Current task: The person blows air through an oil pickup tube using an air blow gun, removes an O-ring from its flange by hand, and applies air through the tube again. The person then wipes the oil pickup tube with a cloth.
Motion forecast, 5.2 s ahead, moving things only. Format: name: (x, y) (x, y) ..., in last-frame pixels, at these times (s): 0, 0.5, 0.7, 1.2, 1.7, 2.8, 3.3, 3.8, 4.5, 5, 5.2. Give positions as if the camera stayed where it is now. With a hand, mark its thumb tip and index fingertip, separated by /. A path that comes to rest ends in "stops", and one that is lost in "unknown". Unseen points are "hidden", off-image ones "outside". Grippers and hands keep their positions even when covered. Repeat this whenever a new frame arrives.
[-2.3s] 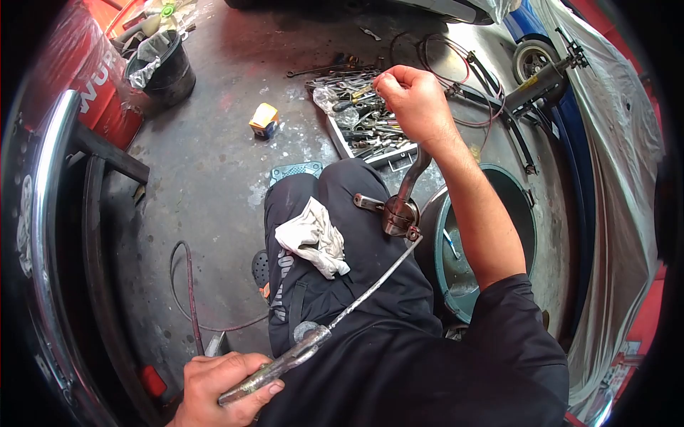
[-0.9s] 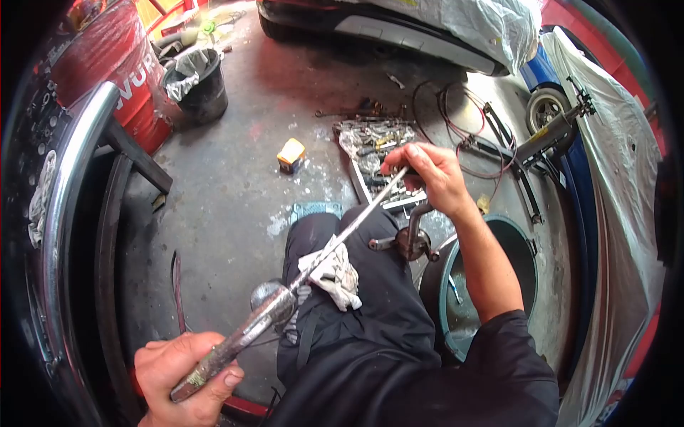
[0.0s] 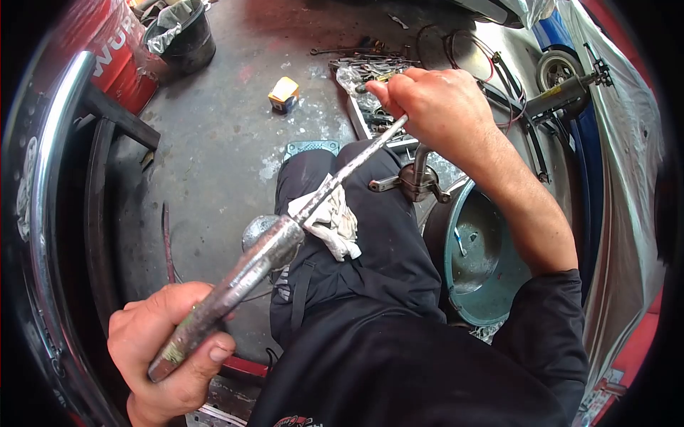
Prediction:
metal air blow gun with long nozzle: (265, 254) (258, 247) (254, 249) (260, 255) (265, 258) (314, 269) (283, 310) (292, 303) (328, 290) (329, 277) (326, 281)
metal oil pickup tube with round strainer: (420, 168) (419, 170) (419, 170) (416, 171) (416, 172) (468, 175) (467, 173) (454, 179) (470, 171) (482, 168) (481, 167)
left hand: (235, 332)/(208, 296) (227, 324)/(206, 299) (223, 325)/(204, 299) (234, 336)/(207, 305) (231, 328)/(213, 306) (298, 311)/(287, 296) (264, 355)/(249, 320) (278, 348)/(261, 313) (307, 331)/(301, 293) (310, 316)/(305, 305) (306, 310)/(302, 309)
right hand: (372, 92)/(407, 105) (368, 94)/(398, 104) (368, 95)/(399, 106) (366, 97)/(403, 105) (370, 98)/(404, 107) (438, 158)/(427, 165) (497, 142)/(486, 140) (474, 158)/(459, 147) (486, 155)/(472, 138) (499, 154)/(485, 135) (501, 155)/(486, 138)

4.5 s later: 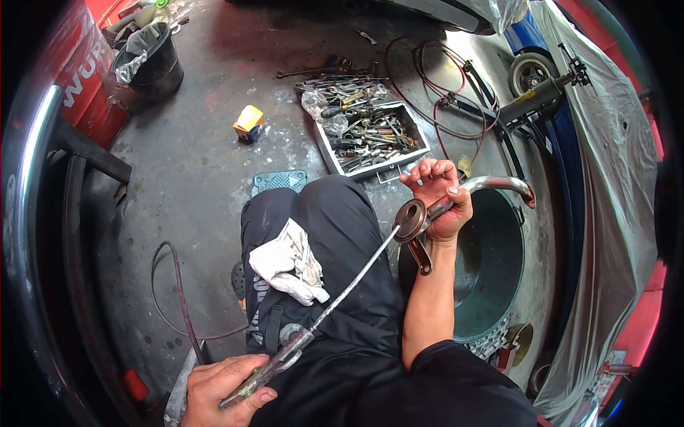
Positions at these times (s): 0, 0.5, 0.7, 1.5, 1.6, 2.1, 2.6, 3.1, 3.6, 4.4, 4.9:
metal air blow gun with long nozzle: (289, 352) (291, 337) (287, 341) (288, 336) (290, 345) (294, 305) (289, 333) (307, 311) (309, 323) (252, 382) (147, 391)
metal oil pickup tube with round strainer: (438, 209) (450, 205) (450, 204) (448, 207) (448, 207) (434, 212) (425, 206) (414, 206) (409, 205) (395, 157) (296, 192)
left hand: (273, 390)/(263, 358) (275, 376)/(270, 363) (270, 372)/(268, 367) (278, 372)/(271, 364) (271, 372)/(265, 358) (277, 333)/(275, 304) (269, 374)/(255, 340) (286, 349)/(272, 319) (284, 354)/(274, 326) outside/(202, 404) outside/(123, 404)
right hand: (455, 191)/(440, 173) (470, 189)/(454, 168) (471, 190)/(455, 171) (469, 191)/(454, 170) (470, 190)/(453, 168) (466, 178)/(441, 193) (442, 166)/(412, 173) (427, 171)/(400, 180) (415, 169)/(391, 184) (395, 153)/(400, 145) (295, 213)/(305, 165)

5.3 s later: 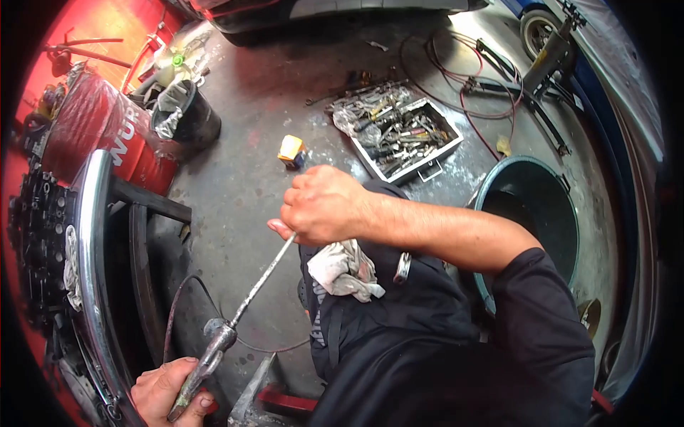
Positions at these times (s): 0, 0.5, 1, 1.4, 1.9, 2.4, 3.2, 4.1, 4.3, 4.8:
metal air blow gun with long nozzle: (216, 348) (195, 347) (171, 280) (217, 289) (226, 293) (219, 289) (184, 318) (289, 298) stops
metal oil pickup tube with round strainer: (403, 265) (388, 265) (416, 180) (426, 210) (421, 214) (419, 210) (362, 199) (459, 200) (455, 206) (443, 222)
stained white cloth: (343, 270) (343, 270) (343, 270) (343, 270) (343, 270) (343, 270) (343, 270) (343, 270) (342, 255) (353, 262)
left hand: (207, 390)/(189, 358) (193, 395)/(166, 349) (172, 356)/(169, 310) (207, 340)/(206, 333) (216, 340)/(215, 341) (209, 336)/(210, 333) (182, 357)/(174, 324) (326, 281)/(314, 257) (353, 281)/(351, 264) (353, 265)/(352, 250)
right hand: (278, 226)/(310, 216) (270, 214)/(309, 208) (282, 135)/(328, 131) (297, 179)/(335, 169) (297, 188)/(335, 178) (292, 183)/(329, 173) (309, 148)/(330, 138) (466, 122)/(464, 120) (465, 138)/(464, 135) (465, 164)/(462, 160)

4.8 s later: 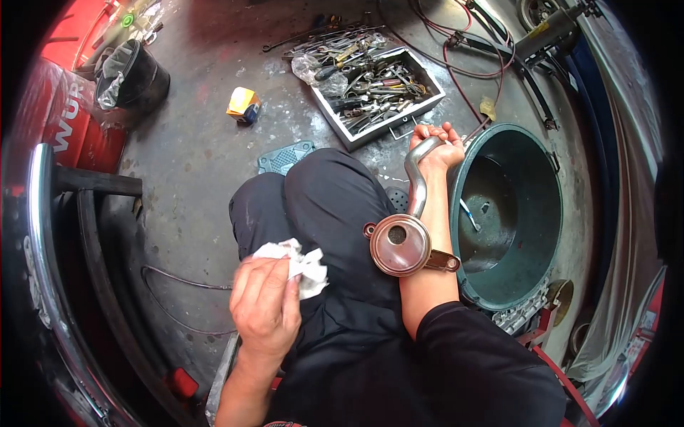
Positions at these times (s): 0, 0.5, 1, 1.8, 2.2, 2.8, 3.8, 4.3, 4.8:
metal oil pickup tube with round strainer: (417, 199) (407, 199) (399, 196) (415, 200) (407, 201) (422, 203) (402, 197) (319, 196) (349, 165)
stained white cloth: (296, 267) (355, 231) (333, 251) (340, 252) (389, 267) (333, 242) (350, 260) (361, 222) (375, 137)
left hand: (294, 277)/(290, 261) (355, 252)/(373, 227) (385, 261)/(385, 252) (379, 277)/(394, 254) (367, 271)/(375, 254) (362, 266)/(365, 246) (389, 276)/(393, 275) (349, 216)/(340, 185) (361, 154)/(317, 109)
right hand: (451, 130)/(447, 125) (452, 118)/(447, 114) (449, 99)/(442, 95) (456, 119)/(450, 116) (463, 101)/(452, 98) (477, 115)/(467, 114) (495, 106)/(476, 104) (330, 86)/(283, 106) (345, 273)/(376, 178)

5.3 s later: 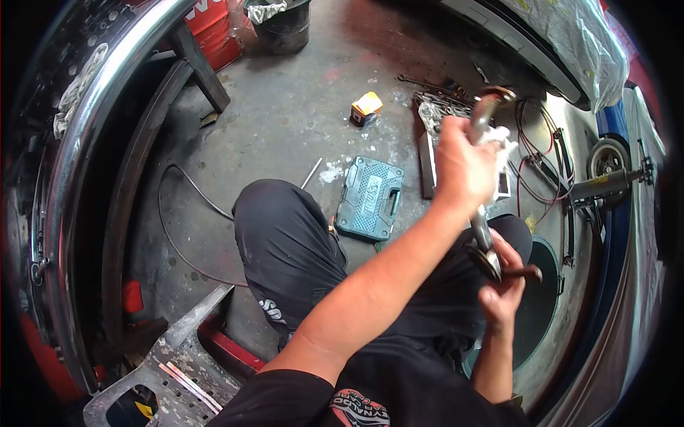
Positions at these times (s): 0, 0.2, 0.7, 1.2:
metal oil pickup tube with round strainer: (478, 208) (453, 197) (407, 170) (449, 190)
stained white cloth: (495, 152) (467, 178) (438, 179) (436, 123)
left hand: (493, 146)/(475, 132) (464, 174)/(462, 170) (447, 213)/(456, 187) (434, 117)/(410, 95)
right hand: (490, 291)/(496, 239) (476, 235)/(471, 218) (461, 236)/(454, 218) (469, 224)/(457, 209)

